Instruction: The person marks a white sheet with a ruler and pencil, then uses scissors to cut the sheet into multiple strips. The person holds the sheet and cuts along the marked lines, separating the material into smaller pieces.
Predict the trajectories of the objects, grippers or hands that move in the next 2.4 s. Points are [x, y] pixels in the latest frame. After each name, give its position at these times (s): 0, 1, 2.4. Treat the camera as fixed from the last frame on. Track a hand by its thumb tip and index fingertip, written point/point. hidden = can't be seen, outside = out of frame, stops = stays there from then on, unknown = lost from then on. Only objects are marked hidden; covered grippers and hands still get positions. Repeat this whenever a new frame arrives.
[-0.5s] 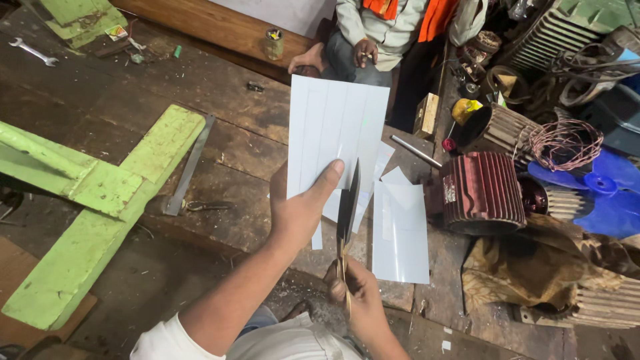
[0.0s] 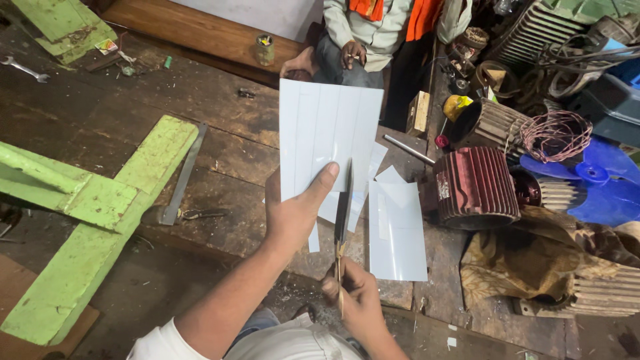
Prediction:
white sheet with pencil lines: [327, 140] [348, 171] [324, 149]
large scissors with brass handles: [341, 236] [366, 217] [362, 219]
left hand: [334, 168]/[330, 164] [355, 202]/[350, 199] [318, 181]/[313, 174]
right hand: [325, 281]/[330, 288] [345, 263]/[343, 268] [358, 255]/[340, 261]

